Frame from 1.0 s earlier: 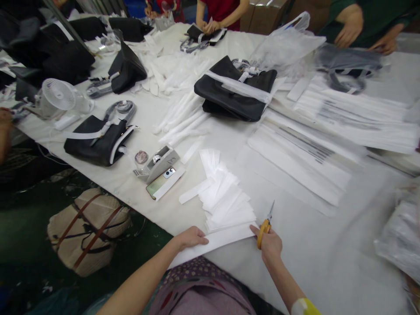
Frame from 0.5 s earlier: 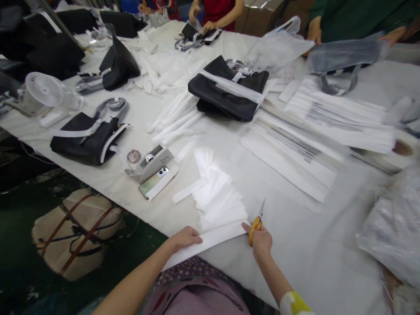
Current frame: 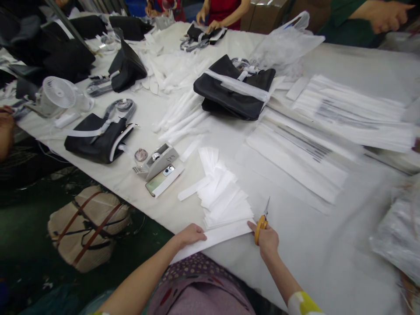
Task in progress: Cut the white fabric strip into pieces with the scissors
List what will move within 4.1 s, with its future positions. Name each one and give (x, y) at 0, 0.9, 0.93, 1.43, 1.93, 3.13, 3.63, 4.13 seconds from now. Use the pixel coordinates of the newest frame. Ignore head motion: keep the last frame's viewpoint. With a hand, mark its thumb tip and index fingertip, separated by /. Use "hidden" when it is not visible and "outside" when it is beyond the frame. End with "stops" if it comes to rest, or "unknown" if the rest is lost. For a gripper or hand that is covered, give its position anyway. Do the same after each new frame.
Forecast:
yellow-handled scissors: (263, 221) (231, 280) (230, 279) (222, 269) (224, 269) hidden (226, 263) (223, 259)
left hand: (205, 238)/(201, 240) (206, 238)/(202, 240) (206, 239)/(202, 240) (206, 239)/(202, 240) (207, 242)/(206, 239) (207, 240)/(202, 230) stops
right hand: (251, 218)/(256, 227) (223, 283)/(226, 304) (223, 284)/(226, 303) (216, 270)/(214, 285) (220, 269)/(219, 285) unknown

